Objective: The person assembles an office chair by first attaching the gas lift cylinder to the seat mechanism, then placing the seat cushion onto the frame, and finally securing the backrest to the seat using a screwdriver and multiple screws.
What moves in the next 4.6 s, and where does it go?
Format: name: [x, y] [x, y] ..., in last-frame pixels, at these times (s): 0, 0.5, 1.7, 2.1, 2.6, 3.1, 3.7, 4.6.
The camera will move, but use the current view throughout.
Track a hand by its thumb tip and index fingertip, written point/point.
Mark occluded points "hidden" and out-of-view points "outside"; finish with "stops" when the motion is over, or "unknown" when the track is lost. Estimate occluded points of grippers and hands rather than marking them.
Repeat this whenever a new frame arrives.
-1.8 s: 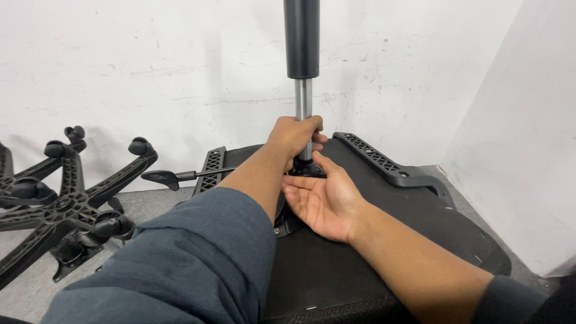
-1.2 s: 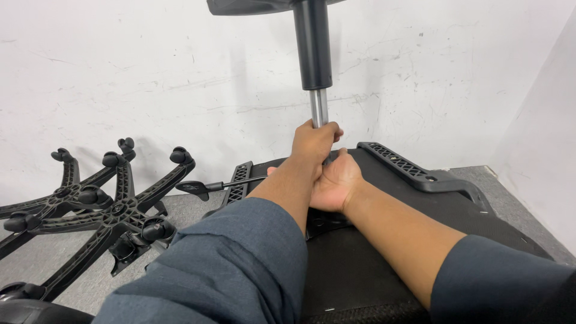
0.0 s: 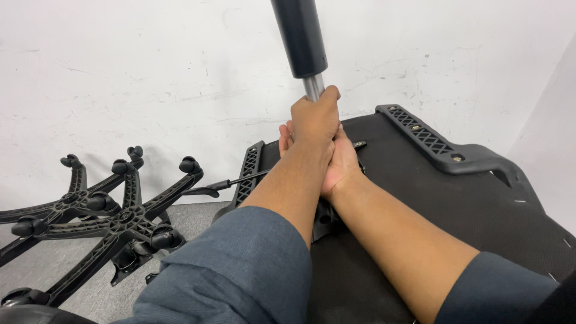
black office chair with armrests and wheeled base: [360, 193] [381, 148] [441, 170] [428, 178] [414, 191] [411, 198] [397, 199] [410, 204]
left hand: [335, 92]/[334, 107] [363, 10]/[361, 31] [358, 95]/[350, 107] [350, 112]/[344, 123] [321, 139]/[316, 150] [302, 168]/[303, 183] [291, 179]/[299, 179] [308, 211]/[309, 186]
right hand: [332, 120]/[292, 120] [356, 48]/[310, 43] [368, 109]/[338, 121] [359, 123]/[335, 131] [343, 155]/[333, 155] [332, 179]/[326, 175] [348, 177]/[329, 180] [359, 175]/[356, 189]

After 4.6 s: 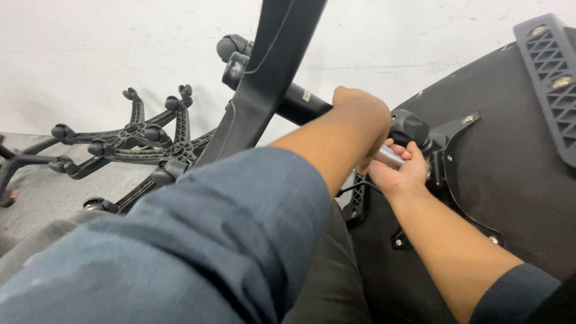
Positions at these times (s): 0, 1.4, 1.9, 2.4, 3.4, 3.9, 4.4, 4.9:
black office chair with armrests and wheeled base: [468, 184] [507, 144] [504, 154] [493, 153] [439, 136] [434, 169] [404, 162] [400, 161]
left hand: [356, 169]/[360, 146] [370, 170]/[367, 164] [379, 177]/[375, 171] [430, 157]/[404, 128] [484, 134]/[464, 159] [428, 121]/[425, 132] [383, 110]/[384, 116] [374, 98]/[377, 106]
right hand: [412, 147]/[407, 160] [444, 118]/[437, 144] [441, 131]/[436, 155] [436, 146]/[427, 160] [398, 167]/[392, 169] [428, 258]/[414, 240] [459, 254]/[446, 245] [444, 251]/[434, 242]

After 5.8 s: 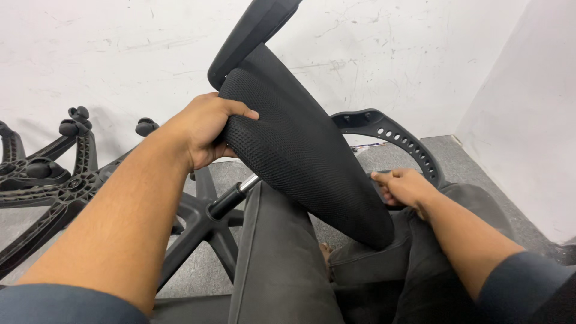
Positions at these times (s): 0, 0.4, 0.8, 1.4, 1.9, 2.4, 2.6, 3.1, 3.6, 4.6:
black office chair with armrests and wheeled base: [301, 148] [298, 154] [294, 160] [286, 160] [297, 155] [301, 149] [301, 150] [297, 164] [286, 166] [266, 161]
left hand: [252, 110]/[252, 113] [253, 123]/[248, 110] [243, 130]/[242, 116] [220, 133]/[225, 114] [225, 118]/[236, 115] [214, 119]/[226, 111] [203, 115]/[218, 117] [214, 149]/[178, 159] [224, 192]/[196, 187] [204, 192]/[199, 190]
right hand: [373, 174]/[383, 190] [356, 175]/[358, 198] [356, 167]/[367, 192] [351, 152]/[338, 173] [358, 148]/[345, 168] [371, 141]/[354, 162] [374, 142]/[363, 163] [370, 150]/[363, 175] [358, 140]/[355, 165] [323, 154]/[355, 131]

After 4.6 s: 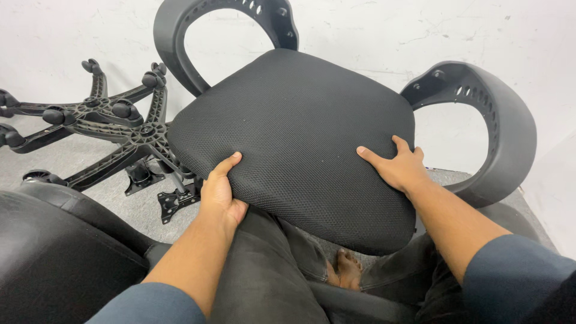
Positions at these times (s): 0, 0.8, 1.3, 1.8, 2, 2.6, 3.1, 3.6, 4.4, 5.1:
black office chair with armrests and wheeled base: [301, 144] [317, 142] [330, 142] [335, 143] [336, 143] [341, 134] [335, 132] [332, 139] [326, 132] [334, 138]
left hand: [238, 156]/[233, 154] [260, 159]/[260, 159] [273, 163]/[276, 164] [287, 178]/[286, 177] [288, 174]/[291, 175] [304, 169]/[305, 194] [329, 189]/[271, 195] [342, 189]/[305, 174] [329, 182]/[297, 162] [368, 145]/[374, 108]
right hand: [359, 152]/[399, 139] [375, 150]/[413, 137] [386, 150]/[423, 135] [395, 149]/[423, 133] [400, 148]/[424, 132] [370, 167]/[384, 147] [351, 175]/[376, 148] [356, 204]/[364, 171] [450, 177]/[444, 198] [372, 184]/[361, 182]

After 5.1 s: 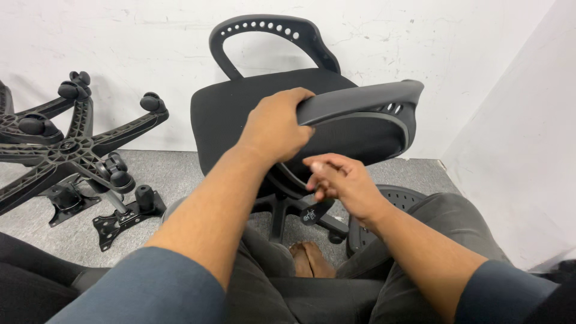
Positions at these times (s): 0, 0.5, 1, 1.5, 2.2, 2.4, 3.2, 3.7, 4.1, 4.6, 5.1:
black office chair with armrests and wheeled base: [279, 126] [289, 137] [302, 137] [292, 147] [304, 151] [307, 150] [308, 154] [284, 161] [282, 165] [248, 157] [197, 174]
left hand: [311, 129]/[312, 95] [186, 117]/[190, 75] [240, 111]/[143, 82] [164, 111]/[117, 70] [168, 88]/[142, 53] [175, 84]/[149, 49] [174, 89]/[149, 51] [131, 102]/[116, 63] [287, 163]/[285, 124] [382, 195]/[381, 158] [430, 240]/[433, 218]
right hand: [319, 167]/[310, 168] [399, 124]/[390, 130] [262, 172]/[279, 166] [246, 185]/[249, 175] [300, 166]/[316, 143] [303, 162]/[318, 141] [300, 166]/[316, 147] [269, 179]/[287, 159] [297, 171]/[294, 166] [409, 204]/[388, 214] [432, 253]/[419, 259]

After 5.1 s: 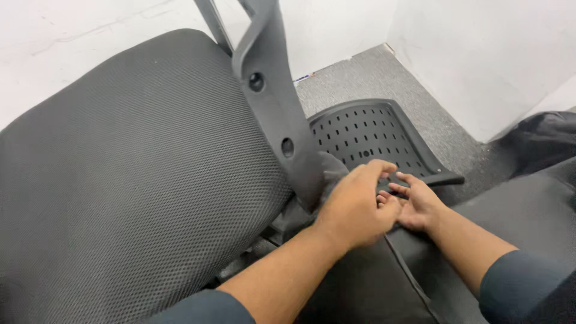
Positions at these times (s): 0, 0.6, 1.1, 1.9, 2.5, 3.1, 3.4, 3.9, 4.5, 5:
black perforated chair backrest: [369, 146] [369, 146] [376, 145] [358, 132] [400, 67] outside outside hidden hidden outside
left hand: [390, 198]/[388, 167] [392, 188]/[387, 167] [386, 192]/[387, 173] [362, 199]/[348, 171] [323, 140]/[337, 173] outside/[388, 28] outside unknown
right hand: [399, 177]/[389, 187] [375, 197]/[368, 193] [372, 201]/[368, 202] [393, 182]/[388, 182] [460, 101]/[448, 106] outside unknown

